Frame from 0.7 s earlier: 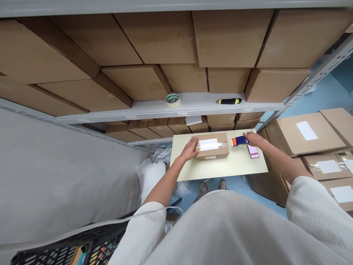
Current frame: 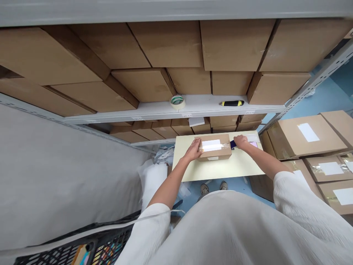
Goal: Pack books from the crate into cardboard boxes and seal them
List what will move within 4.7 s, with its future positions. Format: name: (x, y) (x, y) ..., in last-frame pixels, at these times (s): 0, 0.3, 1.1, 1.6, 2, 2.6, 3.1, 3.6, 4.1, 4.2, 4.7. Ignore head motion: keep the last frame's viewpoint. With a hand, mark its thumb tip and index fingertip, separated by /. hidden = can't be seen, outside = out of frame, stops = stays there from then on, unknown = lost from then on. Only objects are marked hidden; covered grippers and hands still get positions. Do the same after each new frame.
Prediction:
orange and blue tape dispenser: (233, 144) (241, 147) (199, 103) stops
white shipping label: (252, 138) (252, 138) (252, 138) (252, 138) (252, 138) (252, 138) (246, 139) (246, 136) (246, 132) (246, 133) (242, 130)
left hand: (202, 153)/(201, 138) (202, 152)/(200, 138) (203, 153)/(202, 139) (204, 153)/(208, 140) (227, 149)/(233, 143) (242, 150)/(244, 145) (242, 149)/(243, 146) (246, 137)/(245, 135) (243, 136)/(243, 132) (243, 136)/(242, 131) (237, 132)/(236, 128)
right hand: (232, 149)/(233, 141) (242, 144)/(244, 147) (206, 106)/(204, 99) (230, 119)/(227, 116) (255, 137)/(252, 136) (242, 139)/(244, 137) (245, 140)/(245, 138) (249, 136)/(248, 135) (255, 132)/(251, 132) (255, 132)/(251, 132) (257, 134)/(253, 132)

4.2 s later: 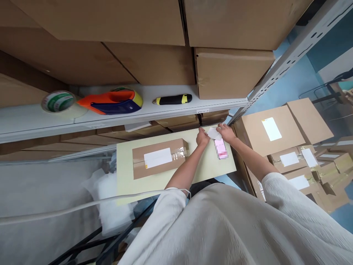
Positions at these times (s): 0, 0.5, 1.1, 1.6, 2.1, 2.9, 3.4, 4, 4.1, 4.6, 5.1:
small cardboard box: (160, 158) (160, 158) (160, 158) (160, 158) (160, 158) (160, 158) (160, 158) (160, 158) (160, 158) (164, 161) (184, 169)
white shipping label: (212, 132) (205, 130) (189, 130) (185, 133) (160, 151) (165, 154) (166, 154) (163, 157) (162, 157) (165, 155) (186, 161)
left hand: (207, 136)/(206, 131) (199, 134)/(197, 128) (190, 135)/(188, 129) (178, 139)/(170, 133) (133, 155)/(130, 149) (148, 166)/(139, 158) (149, 165)/(142, 157) (151, 172)/(159, 159) (151, 172)/(158, 158) (146, 173)/(137, 159) (167, 177)/(158, 161)
right hand: (221, 132)/(217, 131) (224, 133)/(221, 129) (222, 135)/(220, 131) (195, 140)/(195, 133) (164, 153)/(169, 150) (168, 155)/(170, 151) (172, 153)/(171, 147) (159, 170)/(159, 157) (159, 172)/(160, 157) (180, 161)/(189, 148) unknown

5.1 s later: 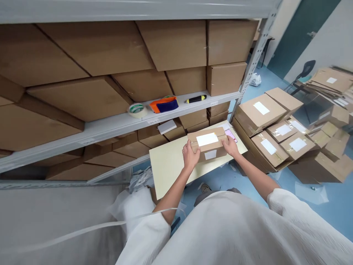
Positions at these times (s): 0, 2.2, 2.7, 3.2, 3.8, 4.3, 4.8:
small cardboard box: (208, 144) (296, 132) (304, 121) stops
white shipping label: (207, 139) (287, 137) (294, 127) stops
left hand: (198, 148)/(190, 139) (280, 137)/(279, 127) (289, 132)/(291, 122) (284, 133)/(285, 127) (268, 137)/(271, 132) (251, 144)/(253, 140) (228, 166)/(228, 160)

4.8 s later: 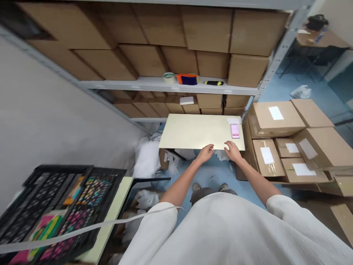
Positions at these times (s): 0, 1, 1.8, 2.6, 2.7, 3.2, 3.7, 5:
small turquoise picture book: hidden (38, 218) (78, 200) (90, 196) (85, 199) (30, 196) (76, 145) (181, 131)
left hand: (211, 150)/(215, 146) (64, 239)/(61, 229) (39, 240)/(40, 230) (49, 229)/(49, 221) (46, 230)/(48, 221) (21, 219)/(26, 212) (87, 155)/(84, 157) (174, 136)/(176, 132)
right hand: (225, 148)/(223, 144) (70, 217)/(67, 217) (68, 200)/(68, 200) (80, 196)/(75, 195) (71, 199)/(71, 198) (35, 181)/(37, 179) (84, 150)/(98, 141) (187, 136)/(187, 135)

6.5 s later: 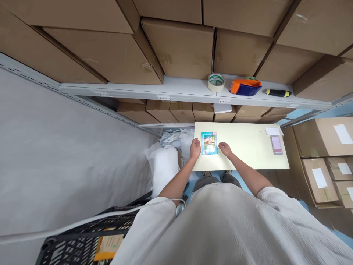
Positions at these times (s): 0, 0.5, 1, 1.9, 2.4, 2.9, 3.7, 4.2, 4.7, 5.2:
small turquoise picture book: (208, 143) (209, 144) (211, 140) (203, 133) stops
black and yellow utility knife: (277, 93) (277, 93) (277, 93) (277, 93) (277, 93) (273, 93) (271, 136) (267, 148) (269, 151) (269, 151)
left hand: (198, 142)/(199, 139) (205, 152)/(205, 146) (206, 142)/(207, 142) (202, 153)/(203, 142) (209, 148)/(212, 142) (230, 150)/(232, 145) (244, 157)/(247, 153) (243, 162)/(245, 158) (238, 155)/(240, 151) (226, 155)/(229, 150)
right hand: (219, 145)/(219, 145) (216, 147)/(217, 146) (215, 142)/(214, 144) (211, 153)/(207, 145) (234, 139)/(231, 135) (277, 98)/(276, 89) (273, 140)/(272, 138) (267, 152)/(266, 150) (266, 114)/(261, 107) (253, 92)/(250, 86)

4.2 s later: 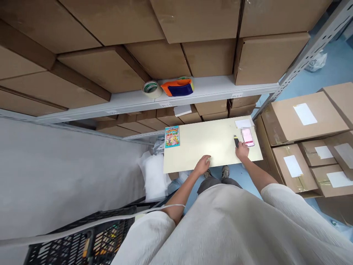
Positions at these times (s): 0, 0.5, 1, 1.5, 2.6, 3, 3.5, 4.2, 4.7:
orange and blue tape dispenser: (178, 88) (178, 88) (176, 88) (206, 122) (227, 143) (228, 145) (228, 145) hidden hidden
left hand: (209, 161)/(212, 156) (200, 155)/(203, 151) (186, 157)/(190, 152) (194, 159)/(198, 155) (199, 168)/(202, 163) (173, 178)/(175, 171) (149, 190)/(149, 182) (157, 170)/(157, 166) (165, 169)/(164, 167)
right hand: (237, 147)/(238, 145) (205, 110)/(203, 104) (183, 91)/(183, 86) (207, 130)/(208, 127) (223, 149)/(225, 147) (185, 154)/(186, 152) (147, 173)/(149, 171) (154, 156)/(155, 156) (161, 158)/(162, 156)

